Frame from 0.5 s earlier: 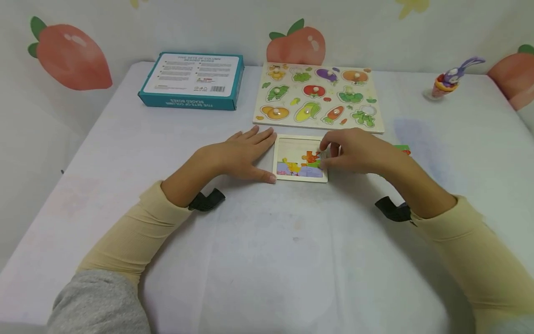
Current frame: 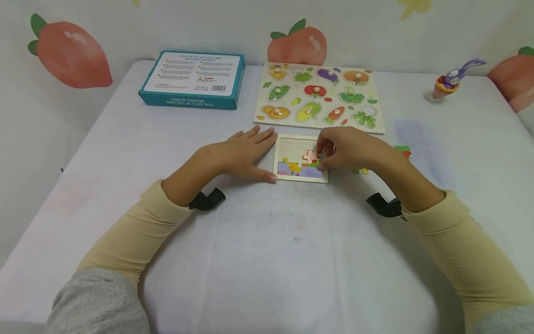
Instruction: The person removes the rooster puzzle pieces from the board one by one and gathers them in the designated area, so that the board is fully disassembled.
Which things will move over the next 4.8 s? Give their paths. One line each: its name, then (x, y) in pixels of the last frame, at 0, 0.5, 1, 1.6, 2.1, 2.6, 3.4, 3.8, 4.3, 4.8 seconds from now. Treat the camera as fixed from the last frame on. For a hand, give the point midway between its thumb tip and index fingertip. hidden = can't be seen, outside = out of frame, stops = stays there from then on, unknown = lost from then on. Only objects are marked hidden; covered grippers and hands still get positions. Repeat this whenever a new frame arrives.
orange and green puzzle piece: (311, 158) (313, 158) (317, 155) (337, 153) (364, 154) (388, 161) (407, 170) stops
right hand: (317, 160) (319, 155) (325, 151) (344, 151) (373, 151) (397, 154) (413, 165) (412, 166) (410, 155) (322, 162)

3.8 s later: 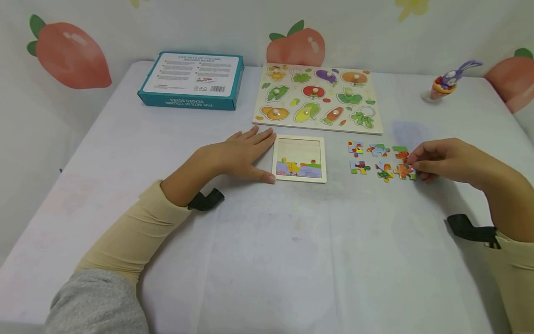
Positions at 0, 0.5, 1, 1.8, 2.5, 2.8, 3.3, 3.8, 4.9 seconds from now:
lavender corner puzzle piece with pink spot: (282, 168) (282, 168) (282, 168) (282, 168) (282, 167) (282, 167) (282, 165) (287, 158) (327, 169)
right hand: (410, 166) (407, 156) (321, 162) (285, 160) (286, 159) (285, 159) (284, 161) (290, 153) (329, 162)

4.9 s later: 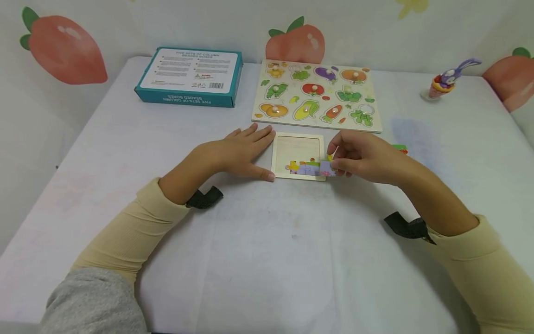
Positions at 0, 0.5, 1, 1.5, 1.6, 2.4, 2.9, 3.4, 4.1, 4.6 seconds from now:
lavender corner puzzle piece with pink spot: (327, 167) (349, 176) (358, 186) stops
right hand: (329, 161) (351, 172) (360, 181) (361, 183) (361, 183) (353, 173) (306, 165) (302, 162) stops

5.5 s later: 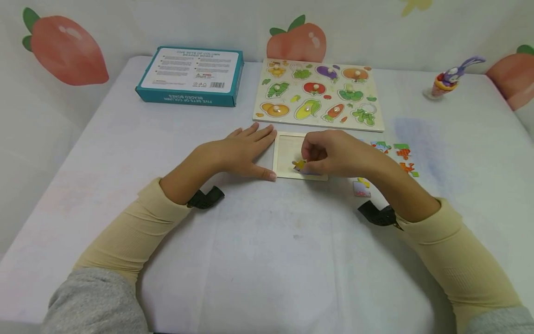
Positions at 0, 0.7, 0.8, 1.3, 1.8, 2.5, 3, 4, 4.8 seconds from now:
yellow and lavender puzzle piece: (301, 166) (314, 163) (319, 163) (339, 165) (360, 170) (380, 182) (389, 188) stops
right hand: (305, 166) (316, 162) (320, 163) (340, 165) (361, 169) (380, 177) (384, 184) (383, 181) (381, 190)

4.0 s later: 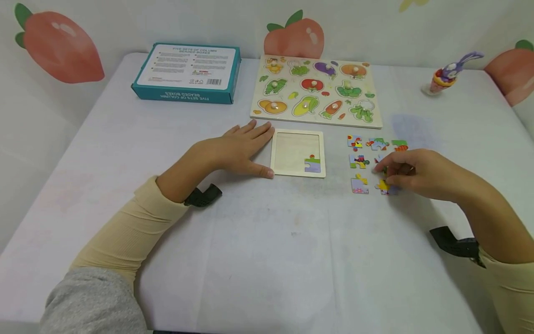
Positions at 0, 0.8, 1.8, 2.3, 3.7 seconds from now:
green and lavender corner puzzle piece: (312, 165) (312, 165) (312, 165) (313, 165) (423, 170)
right hand: (381, 178) (379, 188) (316, 164) (315, 166) (419, 163)

